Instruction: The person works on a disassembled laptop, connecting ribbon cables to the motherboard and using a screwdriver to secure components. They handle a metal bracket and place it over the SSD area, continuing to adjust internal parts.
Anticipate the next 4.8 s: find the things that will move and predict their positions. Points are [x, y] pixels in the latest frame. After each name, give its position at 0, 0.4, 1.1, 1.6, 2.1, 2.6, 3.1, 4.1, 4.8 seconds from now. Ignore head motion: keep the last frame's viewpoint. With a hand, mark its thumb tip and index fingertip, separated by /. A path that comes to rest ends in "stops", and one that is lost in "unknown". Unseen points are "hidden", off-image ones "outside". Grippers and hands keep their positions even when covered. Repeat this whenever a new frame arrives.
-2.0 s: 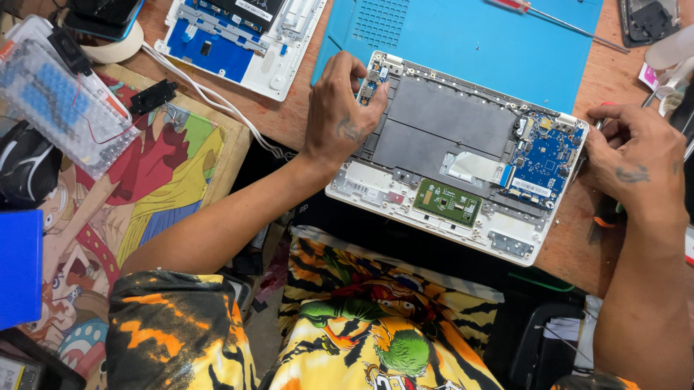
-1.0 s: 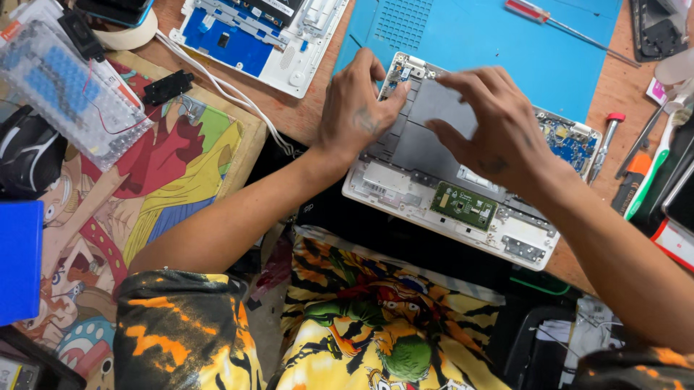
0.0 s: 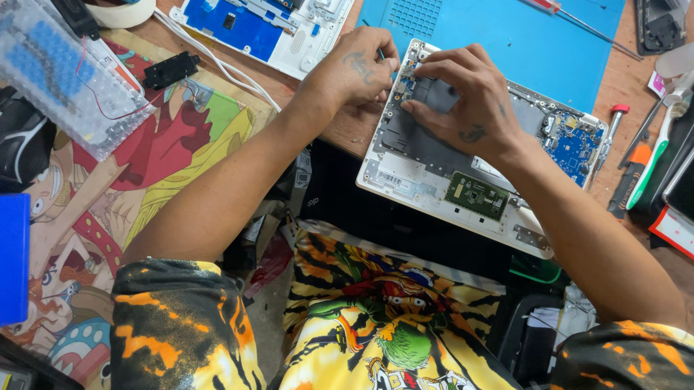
left hand: [393, 61]/[392, 64] [395, 63]/[394, 68] [408, 72]/[393, 69] [403, 76]/[392, 69] [385, 82]/[390, 70] [382, 81]/[392, 68] [403, 81]/[392, 69] stops
right hand: [408, 106]/[418, 75] [407, 111]/[415, 75] [412, 104]/[416, 74] [413, 97]/[416, 71] [416, 97]/[415, 79] [416, 96]/[416, 79] [419, 94]/[412, 86] [414, 95]/[419, 74] [412, 99]/[424, 71]

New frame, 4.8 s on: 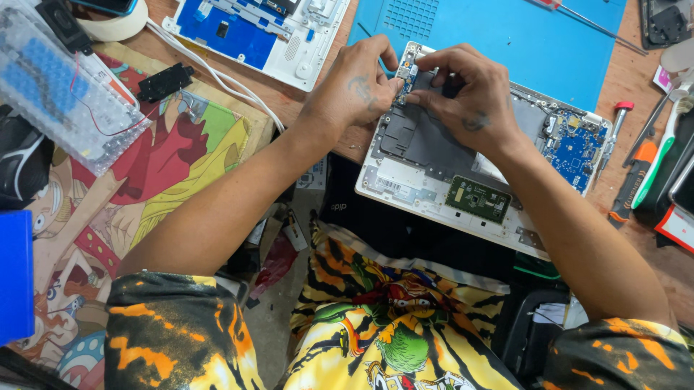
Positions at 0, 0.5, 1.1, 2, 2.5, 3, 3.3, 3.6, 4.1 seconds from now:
silver precision screwdriver with red cap: [613, 138] [613, 138] [613, 138] [613, 138] [626, 154] outside [668, 73] [582, 56] [581, 48]
left hand: [402, 82]/[392, 74] [402, 83]/[392, 74] [408, 86]/[391, 74] [413, 89]/[406, 70] [413, 88]/[412, 62] [411, 89]/[411, 67] [410, 85]/[410, 68] stops
right hand: [408, 100]/[420, 70] [412, 98]/[418, 79] [522, 89]/[523, 76] outside [619, 144]/[647, 127] outside [658, 72]/outside [574, 55]/[601, 50] [578, 46]/[609, 45]

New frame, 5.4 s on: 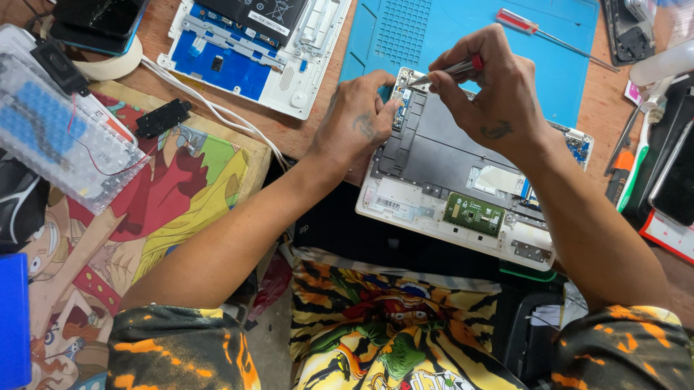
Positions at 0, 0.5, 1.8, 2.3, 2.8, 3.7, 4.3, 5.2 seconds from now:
silver precision screwdriver with red cap: [445, 74] [415, 56] [452, 2] hidden hidden [477, 63] [477, 70] [418, 106]
left hand: [398, 102]/[399, 91] [398, 100]/[394, 86] [397, 98]/[395, 87] [400, 99]/[396, 83] [397, 97]/[393, 82] [412, 83]/[409, 76] [412, 81]/[410, 84] [368, 118]/[385, 116]
right hand: [430, 74]/[457, 61] [397, 58]/[405, 36] [465, 26]/[477, 15] unknown

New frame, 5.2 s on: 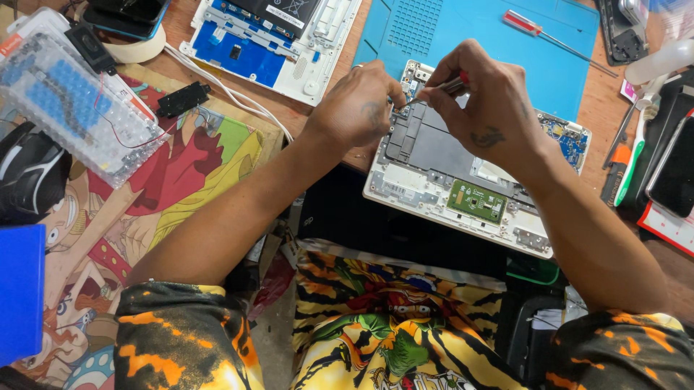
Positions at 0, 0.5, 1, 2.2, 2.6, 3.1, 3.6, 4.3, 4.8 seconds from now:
silver precision screwdriver with red cap: [436, 92] [428, 90] [414, 79] [414, 88] [510, 68] [597, 87] [581, 96] [599, 91] [590, 92]
left hand: [383, 110]/[399, 108] [385, 104]/[396, 103] [377, 110]/[387, 111] [383, 106]/[384, 114] [394, 100]/[382, 107] [401, 100]/[383, 103] [405, 98]/[386, 103] [391, 66]/[398, 59] [380, 53]/[389, 48]
right hand: [423, 93]/[443, 79] [412, 98]/[426, 81] [395, 73]/[406, 65] [404, 94]/[417, 76] [504, 77]/[521, 73] [608, 95]/[615, 88] [591, 102]/[597, 96] [624, 107]/[627, 100] [615, 114]/[619, 106]

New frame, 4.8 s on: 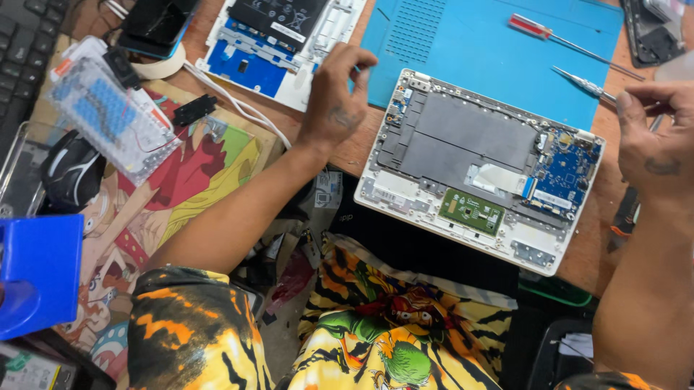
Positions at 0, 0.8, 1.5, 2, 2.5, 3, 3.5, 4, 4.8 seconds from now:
silver precision screwdriver with red cap: [600, 93] [599, 103] [607, 96] [606, 91] [600, 93] [604, 86] [612, 96] [613, 110] [608, 107]
grey metal frame bracket: [333, 26] [333, 26] [333, 26] [333, 26] [333, 26] [333, 26] [345, 24] [359, 34] [384, 53]
left hand: [366, 67]/[374, 62] [295, 29]/outside [340, 14]/[333, 13] outside outside [344, 5]/[327, 5] [344, 47]/[329, 53] [316, 40]/[307, 45] [366, 40]/[359, 49]
right hand: [629, 115]/[633, 106] [629, 113]/[635, 107] [625, 110]/[631, 104] [622, 110]/[631, 104] [617, 110]/[622, 106] [620, 116]/[626, 109] [622, 110]/[630, 106] [628, 117]/[628, 111] [618, 122]/[622, 116]

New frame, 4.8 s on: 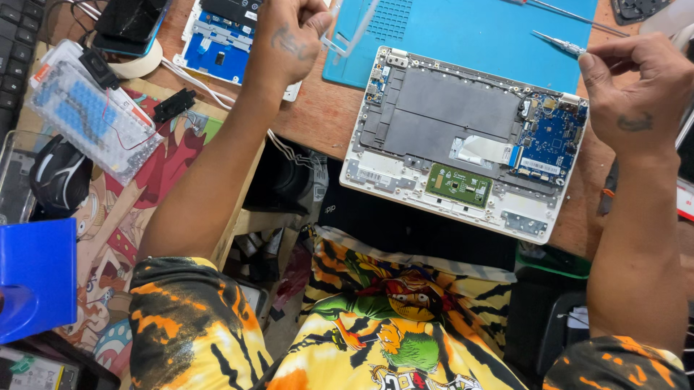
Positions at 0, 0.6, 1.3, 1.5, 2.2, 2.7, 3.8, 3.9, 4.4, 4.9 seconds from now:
grey metal frame bracket: [349, 24] [444, 140] [471, 169] [470, 172] [470, 170] [465, 172] [477, 153] [475, 155] [485, 153] [496, 151]
left hand: [331, 12]/[325, 23] [429, 116]/[428, 123] [452, 155]/[455, 156] [453, 154]/[456, 151] [452, 152]/[452, 147] [437, 192]/[444, 157] [436, 155]/[458, 141] [436, 158]/[457, 142] [443, 146]/[447, 142] [457, 143]/[453, 121]
right hand: [598, 70]/[601, 63] [495, 145]/[499, 125] [512, 183]/[516, 174] [518, 187]/[521, 179] [506, 186]/[510, 170] [497, 177]/[500, 172] [499, 190]/[505, 181] [496, 193]/[502, 183] [499, 196]/[517, 184] [498, 193]/[509, 188]

